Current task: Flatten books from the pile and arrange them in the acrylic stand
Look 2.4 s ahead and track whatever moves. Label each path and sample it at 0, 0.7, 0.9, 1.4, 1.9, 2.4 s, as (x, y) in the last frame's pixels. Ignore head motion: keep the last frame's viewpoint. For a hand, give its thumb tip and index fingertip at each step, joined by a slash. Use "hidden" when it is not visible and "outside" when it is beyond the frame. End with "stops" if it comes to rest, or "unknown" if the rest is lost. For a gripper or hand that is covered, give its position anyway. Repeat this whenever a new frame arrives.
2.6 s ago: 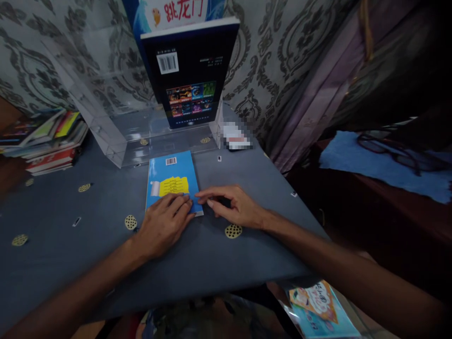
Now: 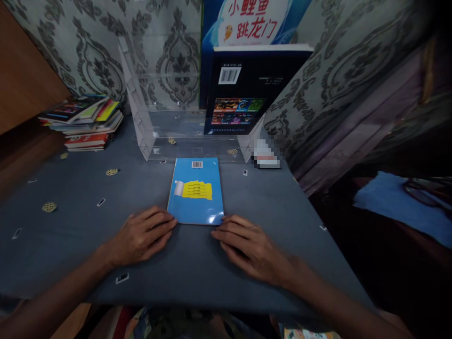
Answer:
left hand: (167, 229)/(179, 224) (167, 229)/(179, 225) (168, 227)/(179, 224) (164, 223)/(173, 219) (184, 188)/(188, 178) (201, 177)/(206, 171)
right hand: (223, 244)/(208, 238) (208, 254)/(194, 226) (218, 243)/(204, 224) (218, 262)/(204, 234) (221, 259)/(209, 235) (219, 213)/(211, 204)

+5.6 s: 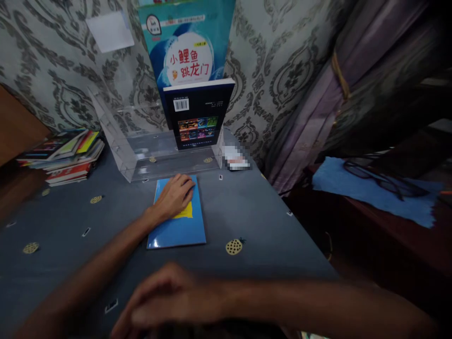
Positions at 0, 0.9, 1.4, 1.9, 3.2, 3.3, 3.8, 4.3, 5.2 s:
blue book with yellow label: (177, 209) (178, 206) (178, 206) (178, 207) (172, 205) (172, 206) (172, 205) (172, 209) (193, 203)
left hand: (192, 189)/(196, 187) (201, 238)/(202, 224) (199, 234)/(201, 224) (202, 245)/(207, 228) (205, 207)/(197, 206) (204, 207)/(197, 206) (204, 208)/(197, 206) (180, 199)/(180, 186) (179, 190)/(173, 192)
right hand: outside (200, 212)/(195, 219) (201, 213)/(197, 221) (203, 198)/(197, 199) (210, 186)/(202, 191) (210, 187)/(202, 192) (209, 188)/(206, 199) (205, 198)/(201, 204) (203, 184)/(200, 176)

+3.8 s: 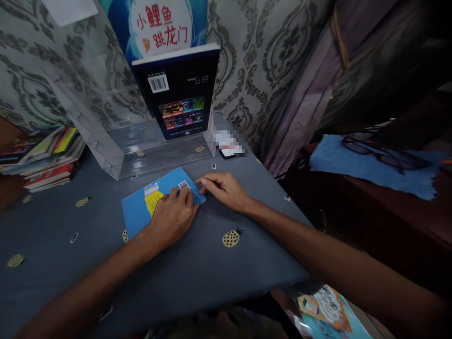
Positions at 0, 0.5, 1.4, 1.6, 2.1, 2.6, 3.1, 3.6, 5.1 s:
blue book with yellow label: (163, 202) (164, 206) (186, 196) stops
left hand: (197, 202)/(190, 199) (171, 194)/(171, 180) (170, 185)/(164, 187) (172, 183)/(166, 181) (171, 183)/(169, 172) stops
right hand: (200, 180)/(198, 191) (197, 191)/(194, 197) (195, 175)/(191, 168) (194, 176)/(190, 166) (194, 186)/(191, 169) (198, 215)/(196, 183) (198, 213)/(195, 184) stops

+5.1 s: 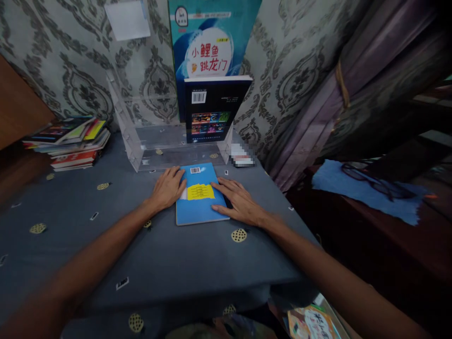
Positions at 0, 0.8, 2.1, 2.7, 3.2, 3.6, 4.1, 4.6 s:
right hand: (211, 208)/(210, 184) (210, 195)/(206, 177) (207, 181)/(206, 169) (208, 174)/(204, 166) (211, 180)/(208, 170) stops

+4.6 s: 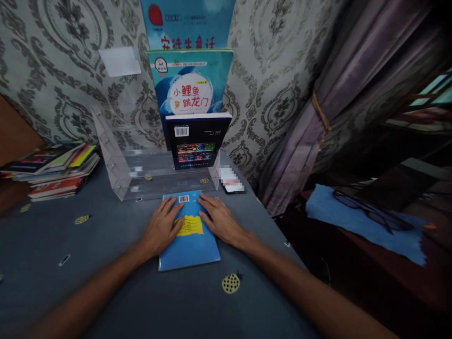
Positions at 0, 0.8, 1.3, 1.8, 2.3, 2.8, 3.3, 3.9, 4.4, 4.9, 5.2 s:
blue book with yellow label: (187, 226) (187, 227) (186, 245) (186, 252) (187, 254) (181, 244) (175, 246) (177, 233) stops
left hand: (182, 217)/(184, 205) (180, 220)/(183, 205) (178, 238)/(183, 219) (178, 245)/(184, 225) (177, 247)/(184, 227) (175, 237)/(184, 227) (185, 300)/(190, 277) (163, 276)/(177, 261) (160, 278)/(171, 256) (160, 271)/(169, 256) (159, 272)/(167, 262)
right hand: (200, 212)/(195, 200) (202, 217)/(196, 205) (204, 242)/(196, 225) (213, 301)/(197, 258) (214, 313)/(197, 268) (181, 317)/(183, 264) (204, 295)/(195, 275) (181, 272)/(183, 263) (170, 274)/(170, 259) stops

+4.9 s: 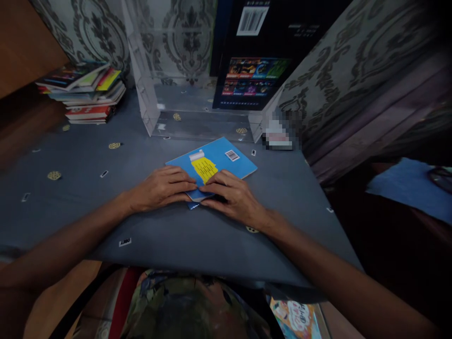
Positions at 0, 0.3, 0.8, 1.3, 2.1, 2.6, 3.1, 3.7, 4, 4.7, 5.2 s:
left hand: (191, 199)/(199, 190) (190, 200)/(196, 195) (190, 198)/(198, 195) (190, 197)/(196, 194) (188, 201)/(196, 197) (185, 215)/(191, 211) (189, 215)/(193, 209) (188, 198)/(178, 189) (223, 208)/(222, 196) (237, 201)/(230, 195) (237, 199)/(230, 194)
right hand: (201, 202)/(198, 191) (201, 201)/(198, 192) (202, 200)/(198, 194) (202, 199)/(198, 194) (202, 202)/(198, 195) (201, 210)/(196, 206) (225, 178)/(221, 170) (244, 176)/(239, 189) (245, 179)/(238, 188) (256, 185)/(241, 191) (261, 187)/(247, 197)

